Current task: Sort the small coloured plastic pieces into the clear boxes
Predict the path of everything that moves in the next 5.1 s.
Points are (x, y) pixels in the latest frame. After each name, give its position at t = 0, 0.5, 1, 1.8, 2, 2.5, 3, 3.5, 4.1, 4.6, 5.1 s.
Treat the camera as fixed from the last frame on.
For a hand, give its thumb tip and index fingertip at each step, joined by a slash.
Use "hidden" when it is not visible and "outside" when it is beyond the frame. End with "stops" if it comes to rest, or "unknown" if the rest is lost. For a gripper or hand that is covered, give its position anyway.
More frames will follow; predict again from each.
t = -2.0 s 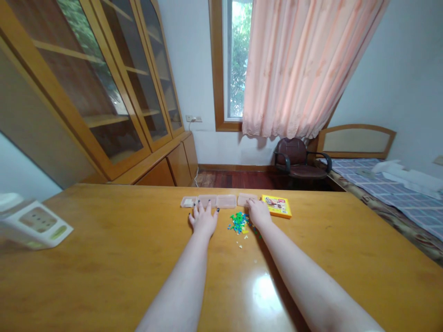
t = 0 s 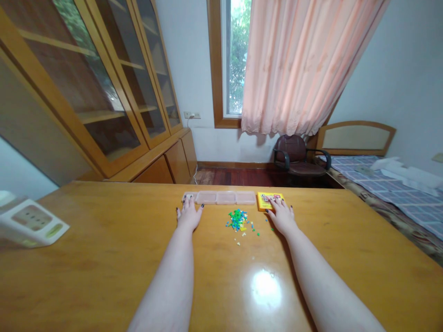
yellow plastic case with picture label: (271, 201) (274, 200) (273, 198) (238, 209) (237, 209) (241, 200) (244, 199) (246, 199) (248, 201) (244, 194) (239, 209)
left hand: (201, 205)/(192, 197) (201, 201)/(188, 194) (205, 200)/(197, 191) (243, 219)/(223, 194) (243, 220)/(222, 195) (238, 217)/(228, 194) (233, 214)/(231, 197) (235, 215)/(235, 201) (233, 218)/(238, 207) (225, 209)/(226, 196) (242, 225)/(222, 193)
right hand: (269, 210)/(270, 199) (270, 209)/(273, 200) (270, 206)/(271, 195) (244, 221)/(242, 210) (244, 223)/(241, 212) (254, 212)/(249, 205) (255, 211)/(252, 205) (255, 211)/(252, 206) (258, 210)/(253, 206) (260, 208)/(257, 204) (251, 219)/(246, 212)

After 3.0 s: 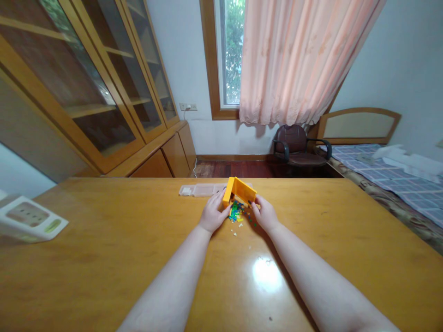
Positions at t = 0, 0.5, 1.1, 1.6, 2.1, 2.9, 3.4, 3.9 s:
yellow plastic case with picture label: (239, 191) (242, 191) (244, 193) (240, 186) (234, 201) (250, 188) (269, 191) (267, 190)
left hand: (229, 206)/(227, 189) (231, 207)/(231, 193) (229, 210)/(233, 199) (220, 201)/(221, 189) (237, 217)/(217, 185) (234, 211)/(231, 192) (233, 215)/(233, 200) (234, 213)/(233, 200)
right hand: (251, 203)/(248, 197) (252, 202)/(248, 198) (254, 201)/(250, 198) (256, 200)/(253, 195) (247, 210)/(242, 203) (258, 201)/(252, 190) (270, 198)/(262, 189) (252, 204)/(247, 198)

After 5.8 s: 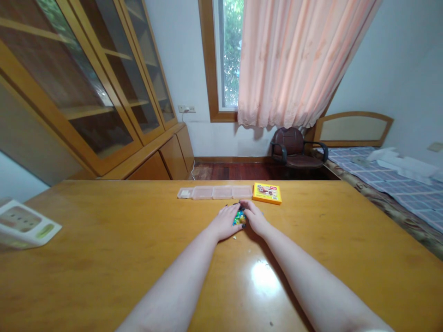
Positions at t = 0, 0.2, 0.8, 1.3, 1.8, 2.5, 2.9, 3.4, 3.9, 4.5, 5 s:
pile of small coloured plastic pieces: (239, 218) (239, 215) (239, 217) (240, 219) (246, 219) (247, 222) (246, 231) (246, 240) (242, 234) (246, 221) (252, 226)
left hand: (243, 226)/(241, 205) (241, 222)/(237, 203) (241, 220)/(242, 204) (243, 225)/(242, 205) (245, 226)/(244, 206) (244, 222)/(247, 217) (242, 219)/(242, 217) (240, 216)/(240, 218) (237, 213)/(239, 213) (240, 226)/(235, 206) (247, 226)/(249, 214)
right hand: (246, 210)/(241, 202) (259, 202)/(255, 199) (257, 202)/(254, 200) (242, 211)/(239, 203) (248, 203)/(244, 202) (246, 204)/(243, 203) (243, 207)/(239, 204) (236, 246)/(245, 214) (237, 227)/(235, 208) (244, 207)/(242, 202) (256, 202)/(252, 199)

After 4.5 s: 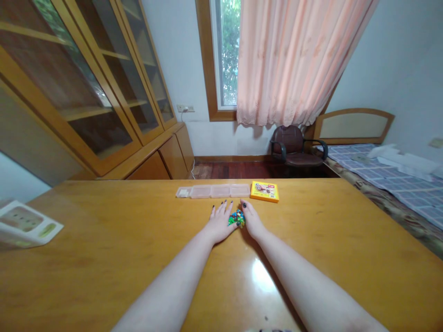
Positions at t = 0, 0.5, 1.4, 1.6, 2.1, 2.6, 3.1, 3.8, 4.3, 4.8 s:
pile of small coloured plastic pieces: (237, 219) (243, 221) (244, 221) (241, 220) (240, 223) (237, 224) (219, 218) (233, 226) (227, 222) (237, 220)
left hand: (237, 224)/(233, 205) (244, 224)/(246, 212) (244, 224)/(244, 220) (243, 222)/(242, 218) (238, 217)/(237, 219) (235, 214)/(236, 216) (245, 230)/(248, 221) (237, 216)/(235, 220) (229, 219)/(221, 205) (240, 222)/(241, 212)
right hand: (241, 205)/(240, 200) (254, 201)/(250, 197) (252, 201)/(244, 202) (246, 203)/(238, 204) (252, 202)/(257, 193) (254, 201)/(258, 194) (253, 200)/(255, 195) (245, 205)/(244, 202) (241, 209)/(238, 206) (243, 207)/(240, 205)

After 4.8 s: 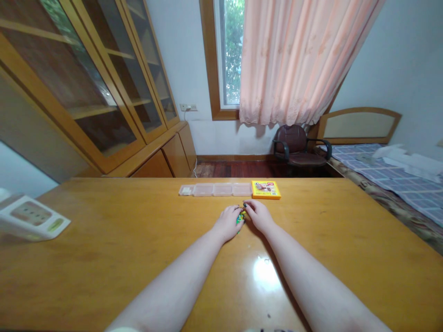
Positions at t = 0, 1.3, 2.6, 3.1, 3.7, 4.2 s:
left hand: (243, 221)/(244, 210) (226, 201)/(227, 206) (237, 217)/(235, 205) (240, 220)/(230, 206) (206, 197)/(198, 189) (202, 195)/(193, 189)
right hand: (246, 206)/(242, 204) (245, 206)/(242, 210) (246, 205)/(244, 210) (242, 212)/(238, 203) (253, 201)/(259, 192) (254, 202)/(261, 193)

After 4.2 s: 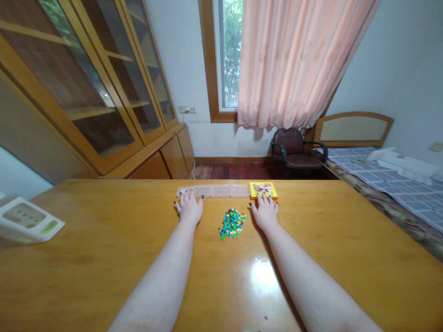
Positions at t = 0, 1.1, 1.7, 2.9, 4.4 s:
left hand: (200, 197)/(191, 191) (194, 198)/(189, 190) (196, 197)/(190, 189) (223, 242)/(212, 217) (222, 208)/(226, 207)
right hand: (252, 203)/(258, 195) (251, 204)/(258, 195) (252, 204)/(259, 195) (244, 236)/(255, 212) (241, 211)/(239, 208)

